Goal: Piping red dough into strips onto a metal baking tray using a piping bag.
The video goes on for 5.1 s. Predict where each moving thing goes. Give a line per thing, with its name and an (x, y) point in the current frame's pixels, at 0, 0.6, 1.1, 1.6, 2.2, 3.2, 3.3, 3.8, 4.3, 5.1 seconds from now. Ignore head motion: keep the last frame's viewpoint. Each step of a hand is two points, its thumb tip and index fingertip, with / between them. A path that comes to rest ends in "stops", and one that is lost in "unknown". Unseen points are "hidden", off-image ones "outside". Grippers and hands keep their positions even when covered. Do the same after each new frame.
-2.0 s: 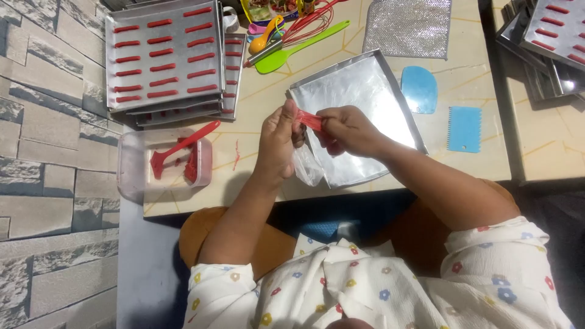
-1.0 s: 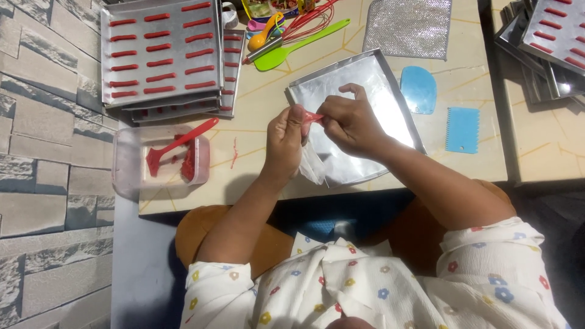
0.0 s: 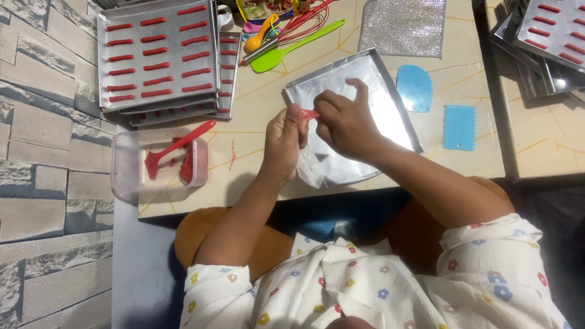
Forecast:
piping bag of red dough: (309, 115) (308, 121) (302, 117) (306, 105) (316, 110) (326, 96) (327, 97) (339, 98) (340, 97) (342, 93)
left hand: (292, 104)/(302, 130) (292, 109)/(301, 138) (278, 105)/(289, 134) (251, 94)/(269, 118) (312, 123)/(309, 101) (320, 131)/(324, 134) (327, 138)/(323, 141) (332, 139)/(335, 154) (331, 146)/(339, 157) (343, 144)/(346, 156)
right hand: (321, 118)/(319, 118) (321, 122)/(313, 125) (317, 121)/(312, 129) (312, 121)/(311, 99) (322, 112)/(328, 106) (301, 119)/(300, 111) (303, 122)/(305, 111) (305, 123)/(313, 112) (308, 115)/(313, 119) (315, 112)/(322, 114)

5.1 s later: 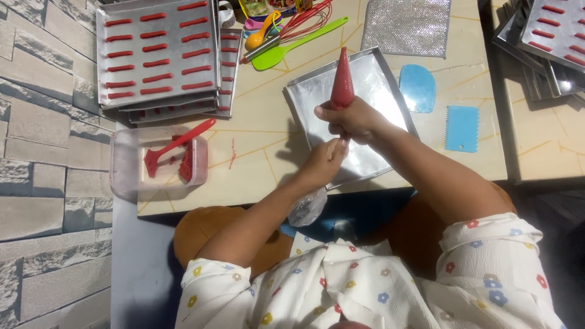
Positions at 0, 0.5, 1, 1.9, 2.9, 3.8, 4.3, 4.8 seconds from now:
piping bag of red dough: (343, 93) (350, 89) (333, 104) (272, 100) (290, 102) (282, 104) (275, 92) (322, 95)
left hand: (343, 144)/(347, 157) (346, 143)/(353, 153) (347, 152)/(345, 136) (296, 100)/(281, 89) (315, 110)/(316, 94) (301, 117)/(299, 113) (286, 108)/(289, 117) (316, 125)/(326, 130)
right hand: (316, 112)/(323, 113) (324, 100)/(329, 94) (313, 122)/(315, 106) (311, 110)/(311, 111) (312, 108)/(310, 126) (296, 135)/(303, 143) (301, 120)/(302, 112) (298, 116)/(292, 120)

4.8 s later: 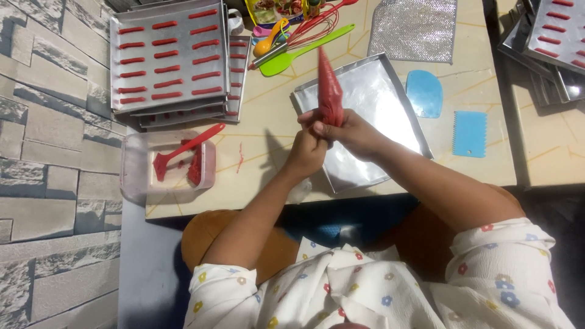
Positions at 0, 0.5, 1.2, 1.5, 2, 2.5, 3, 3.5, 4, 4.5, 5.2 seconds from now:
piping bag of red dough: (330, 101) (331, 103) (331, 94) (302, 105) (298, 110) (296, 113) (300, 106) stops
left hand: (324, 130)/(333, 135) (329, 114)/(324, 136) (320, 121)/(323, 102) (312, 109)/(300, 95) (316, 115)/(295, 98) (316, 111)/(292, 101) (317, 117)/(302, 90) (317, 112)/(297, 98) (319, 116)/(302, 99) (314, 110)/(301, 100) (304, 107)/(301, 99)
right hand: (306, 121)/(300, 125) (306, 121)/(305, 137) (332, 125)/(335, 124) (328, 118)/(327, 115) (330, 115)/(337, 121) (329, 117)/(327, 113) (321, 112)/(331, 125) (327, 120)/(329, 120) (319, 118)/(326, 133) (325, 124)/(327, 118) (318, 121)/(325, 130)

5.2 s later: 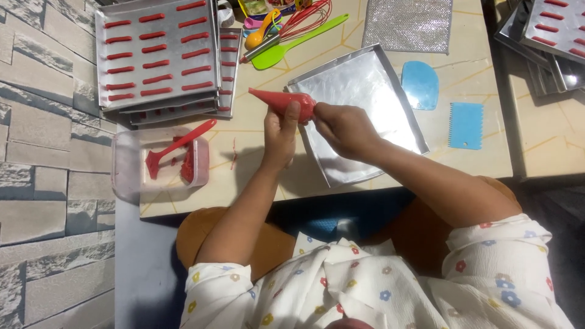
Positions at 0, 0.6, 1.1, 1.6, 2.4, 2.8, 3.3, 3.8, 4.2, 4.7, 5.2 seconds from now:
piping bag of red dough: (292, 103) (288, 104) (290, 109) (289, 105) (295, 106) (300, 105) (307, 108) (310, 124) (328, 116) (324, 119) (322, 123)
left hand: (297, 102)/(294, 94) (306, 102)/(289, 91) (312, 110)/(296, 100) (307, 102)/(295, 92) (316, 110)/(300, 91) (306, 108)/(303, 91) (311, 120)/(306, 88) (307, 115)/(307, 105) (311, 112)/(307, 87) (307, 107)/(301, 90) (308, 106)/(300, 95)
right hand: (312, 117)/(320, 126) (316, 120)/(315, 106) (315, 124)/(316, 121) (316, 119)/(313, 113) (316, 113)/(319, 127) (312, 122)/(319, 120) (330, 117)/(329, 132) (311, 154)/(311, 124) (317, 132)/(317, 120) (315, 127)/(315, 135) (316, 127)/(317, 141)

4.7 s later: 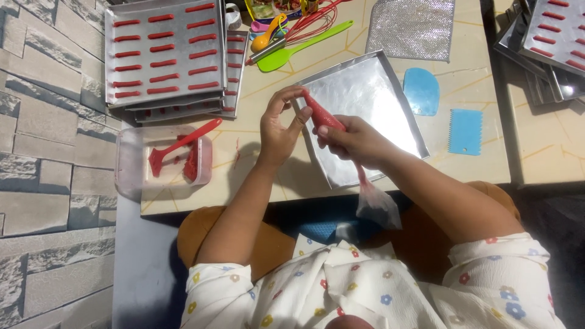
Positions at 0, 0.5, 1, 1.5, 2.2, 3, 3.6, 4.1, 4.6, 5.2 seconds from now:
piping bag of red dough: (327, 121) (325, 125) (334, 113) (356, 91) (364, 86) (359, 91) (382, 77) (450, 42) (371, 89) (317, 125)
left hand: (311, 108)/(305, 92) (312, 107)/(304, 96) (243, 96)/(240, 91) (175, 146)/(173, 144) (172, 133)/(177, 123) (191, 130)/(191, 122) (277, 126)/(284, 114) (300, 142)/(310, 144) (325, 162)/(330, 154) (296, 131)/(298, 112)
right hand: (318, 128)/(318, 137) (319, 128)/(320, 142) (332, 122)/(327, 130) (351, 95)/(344, 111) (353, 95)/(349, 88) (348, 100)/(345, 95) (364, 95)/(361, 84) (434, 50)/(428, 44) (361, 98)/(360, 91) (312, 132)/(320, 132)

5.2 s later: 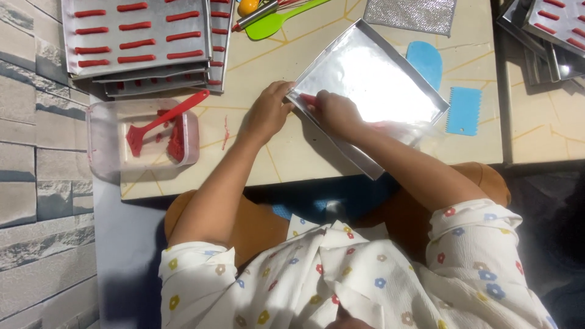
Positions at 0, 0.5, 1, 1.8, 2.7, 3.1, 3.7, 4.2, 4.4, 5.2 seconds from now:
piping bag of red dough: (313, 101) (311, 101) (311, 103) (314, 106) (322, 113) (324, 115) (328, 118) (330, 117) (328, 116) (330, 88)
right hand: (307, 108)/(315, 108) (306, 107)/(316, 109) (310, 110)/(318, 110) (312, 109)/(320, 112) (316, 115)/(326, 120) (318, 116)/(328, 123) (324, 123)/(334, 128) (328, 123)/(339, 125) (324, 120)/(338, 126) (332, 96)/(335, 89)

